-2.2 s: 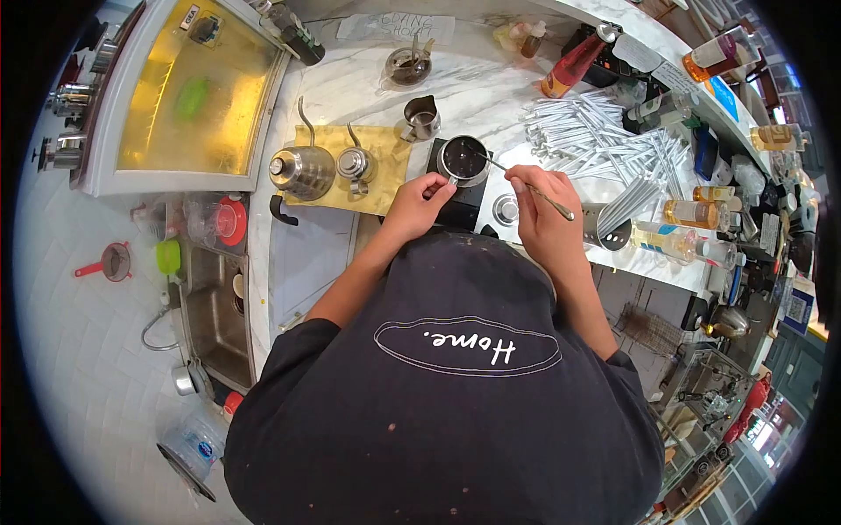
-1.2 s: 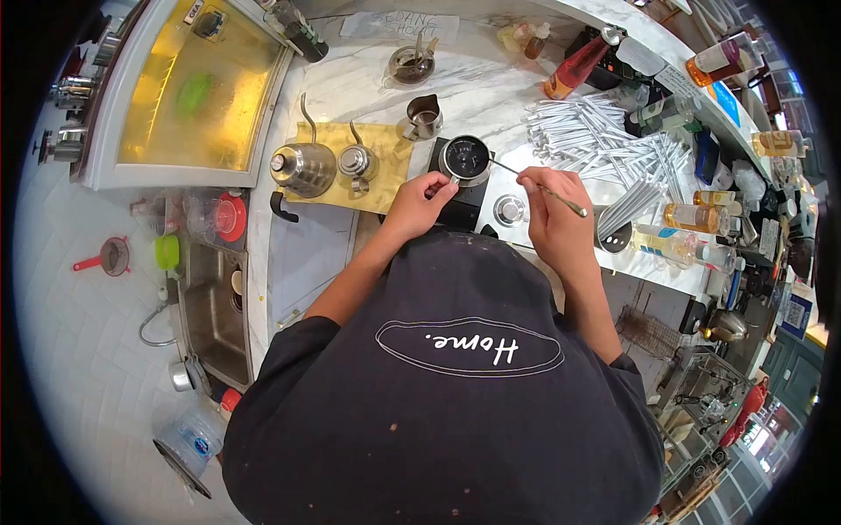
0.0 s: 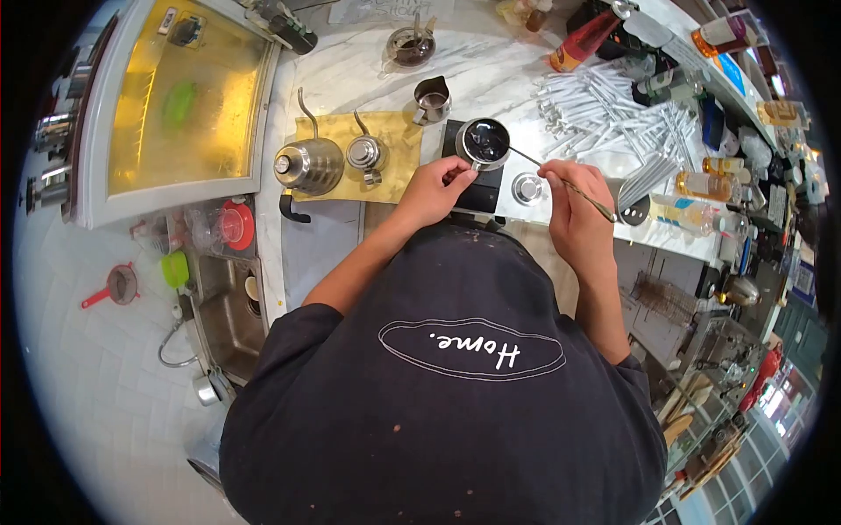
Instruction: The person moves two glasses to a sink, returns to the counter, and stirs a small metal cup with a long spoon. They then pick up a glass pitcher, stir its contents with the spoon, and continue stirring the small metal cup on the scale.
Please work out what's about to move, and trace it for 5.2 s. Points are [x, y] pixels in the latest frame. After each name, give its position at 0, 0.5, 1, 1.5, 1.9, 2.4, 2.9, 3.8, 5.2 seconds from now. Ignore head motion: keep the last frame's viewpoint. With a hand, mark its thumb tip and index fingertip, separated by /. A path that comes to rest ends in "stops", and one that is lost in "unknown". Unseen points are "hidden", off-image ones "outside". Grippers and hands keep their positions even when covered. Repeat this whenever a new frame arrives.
long metal bar spoon: [543, 167] [530, 184] [552, 125] [454, 62] [458, 50] [461, 42] stops
round glass teapot with spout: [410, 47] [410, 47] [410, 47] [410, 47] [410, 47] [412, 46] [388, 36] [421, 100] [395, 101]
short metal spoon: [417, 29] [417, 29] [417, 29] [417, 29] [417, 29] [415, 28] [395, 12] [415, 118] [406, 136]
left hand: [473, 172]/[470, 172] [469, 172]/[469, 171] [418, 154]/[422, 149] [375, 103]/[377, 97] [394, 58]/[381, 46] [402, 57]/[394, 65] [371, 54]/[376, 68] [371, 142]/[372, 144] [346, 159]/[344, 155]
right hand: [550, 171]/[548, 166] [542, 195]/[538, 188] [616, 150]/[590, 136] [465, 44]/[463, 54] [456, 44]/[457, 50] [515, 60]/[510, 56] [548, 79]/[544, 67] [420, 128]/[411, 110] [424, 161]/[419, 140]

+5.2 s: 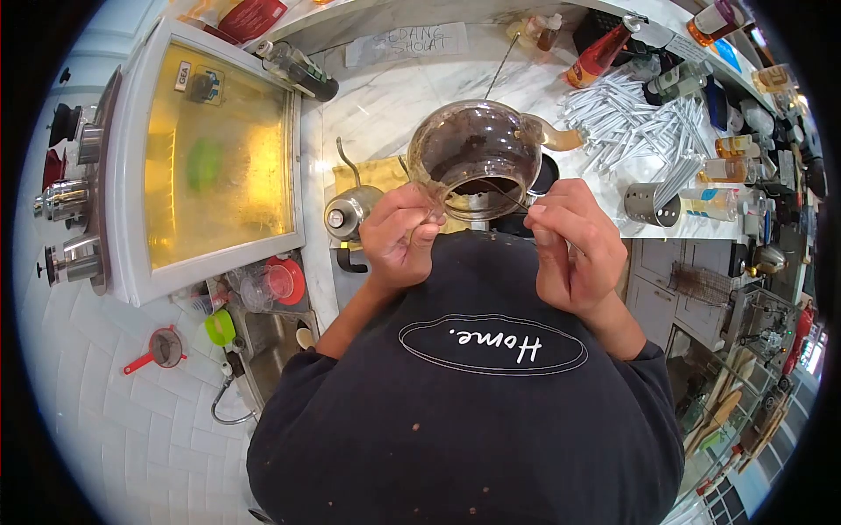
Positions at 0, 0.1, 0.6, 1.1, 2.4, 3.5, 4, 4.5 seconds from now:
round glass teapot with spout: [474, 156] [475, 154] [475, 149] [485, 150] [474, 139] [483, 150] stops
short metal spoon: [513, 199] [514, 197] [514, 190] [537, 181] [613, 181] [519, 199] [514, 198] [533, 179]
left hand: [442, 220]/[433, 214] [441, 219]/[432, 212] [444, 213]/[433, 206] [451, 207]/[440, 202] [444, 182]/[443, 187] [447, 210]/[438, 207] [447, 211]/[438, 206] [456, 205]/[445, 200]
right hand: [526, 220]/[536, 207] [528, 217]/[539, 204] [519, 208]/[527, 195] [549, 184]/[541, 171] [615, 198]/[620, 187] [527, 221]/[534, 207] [523, 220]/[529, 205] [552, 179]/[537, 170]

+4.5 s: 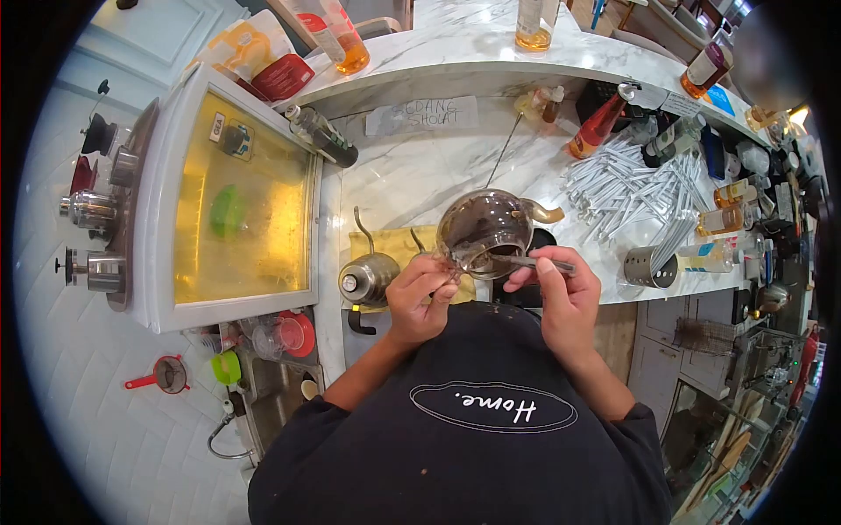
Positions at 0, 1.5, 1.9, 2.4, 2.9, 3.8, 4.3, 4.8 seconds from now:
round glass teapot with spout: [485, 232] [487, 232] [498, 254] [565, 261] [578, 264] [524, 265] [509, 269] [508, 261]
short metal spoon: [523, 261] [540, 278] [538, 302] [610, 307] [621, 284] [605, 234] [587, 241] [584, 297]
left hand: [458, 282]/[449, 276] [458, 278]/[453, 277] [473, 310]/[464, 302] [549, 319]/[534, 313] [566, 312]/[559, 312] [527, 309]/[522, 311] [512, 314]/[511, 314] [498, 317]/[495, 315]
right hand: [542, 259]/[530, 251] [561, 299]/[566, 292] [544, 319]/[550, 309] [613, 319]/[623, 309] [631, 279]/[620, 274] [626, 227]/[613, 225] [601, 246]/[593, 238] [600, 303]/[603, 301]

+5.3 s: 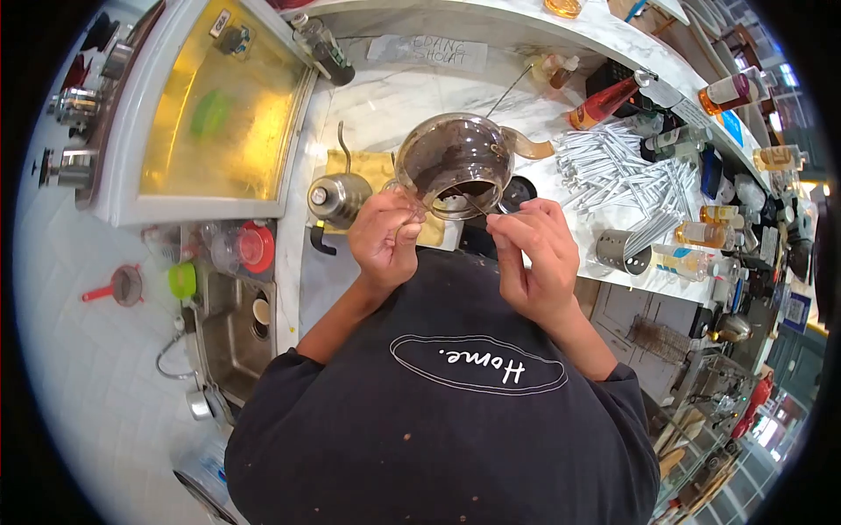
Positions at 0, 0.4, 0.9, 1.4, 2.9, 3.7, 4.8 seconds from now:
round glass teapot with spout: [455, 163] [430, 156] [412, 135] [424, 131] [443, 137] [443, 151] [449, 157]
short metal spoon: [481, 211] [445, 200] [429, 175] [442, 179] [544, 207] [457, 196] [455, 207]
left hand: [421, 220]/[412, 213] [390, 205]/[385, 196] [374, 185]/[371, 175] [389, 172]/[381, 165] [408, 166]/[404, 165] [394, 180]/[394, 180] [408, 194]/[399, 185]
right hand: [497, 231]/[496, 219] [459, 219]/[458, 203] [449, 203]/[440, 182] [447, 190]/[447, 177] [549, 234]/[552, 222] [464, 218]/[464, 204] [463, 218]/[463, 206]

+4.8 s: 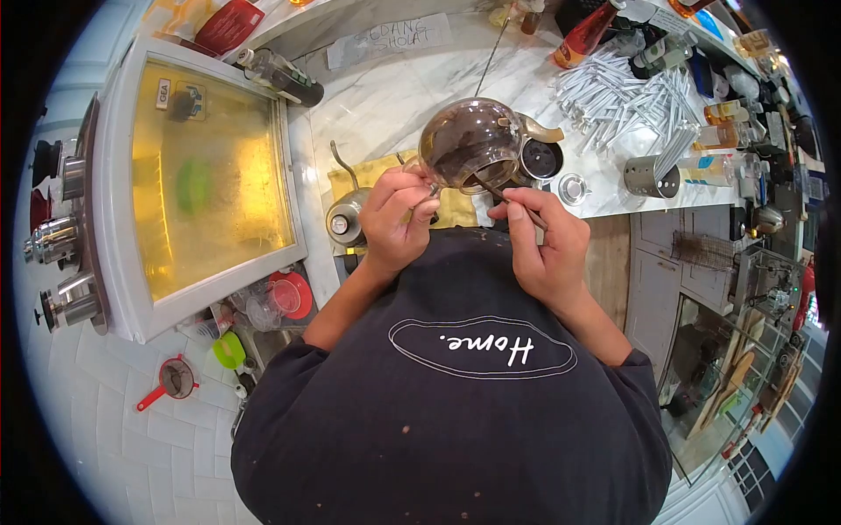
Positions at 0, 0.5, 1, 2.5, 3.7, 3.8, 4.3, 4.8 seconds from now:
round glass teapot with spout: [470, 143] [465, 140] [475, 140] [459, 135] [452, 130] stops
short metal spoon: [499, 196] [502, 181] [532, 171] [498, 181] [492, 169] stops
left hand: [442, 196]/[428, 190] [443, 194]/[429, 190] [448, 187]/[439, 185] [422, 179]/[423, 179] [426, 184]/[417, 180] stops
right hand: [511, 205]/[508, 192] [518, 179]/[503, 172] [553, 171]/[539, 162] [515, 205]/[514, 188] [510, 189]/[505, 172] [509, 184]/[503, 170] [505, 174]/[493, 169] [507, 171]/[493, 166]

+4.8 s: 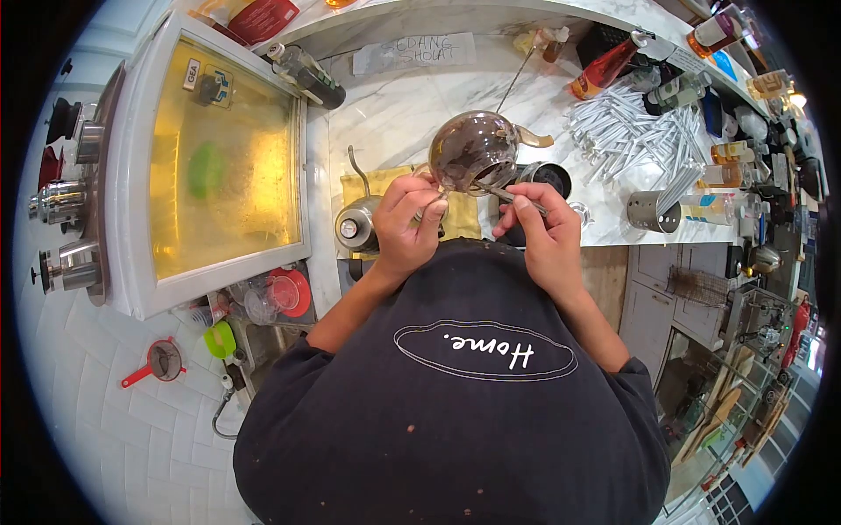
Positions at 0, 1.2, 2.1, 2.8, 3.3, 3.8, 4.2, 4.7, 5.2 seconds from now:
round glass teapot with spout: [473, 152] [486, 166] [477, 170] [471, 161] [466, 156] [469, 157] [477, 159] stops
short metal spoon: [506, 196] [593, 212] [548, 231] [515, 204] [511, 194] [513, 194] [517, 194] [520, 191] [508, 196]
left hand: [446, 195]/[437, 193] [454, 197]/[449, 197] [438, 218]/[434, 213] [441, 214]/[429, 206] [436, 205]/[426, 201] [439, 205]/[429, 201] stops
right hand: [519, 195]/[506, 189] [611, 226]/[604, 217] [582, 258]/[583, 247] [535, 227]/[533, 213] [529, 218]/[523, 199] [531, 217]/[523, 196] [539, 219]/[532, 196] [539, 214]/[534, 193] [530, 218]/[524, 199]

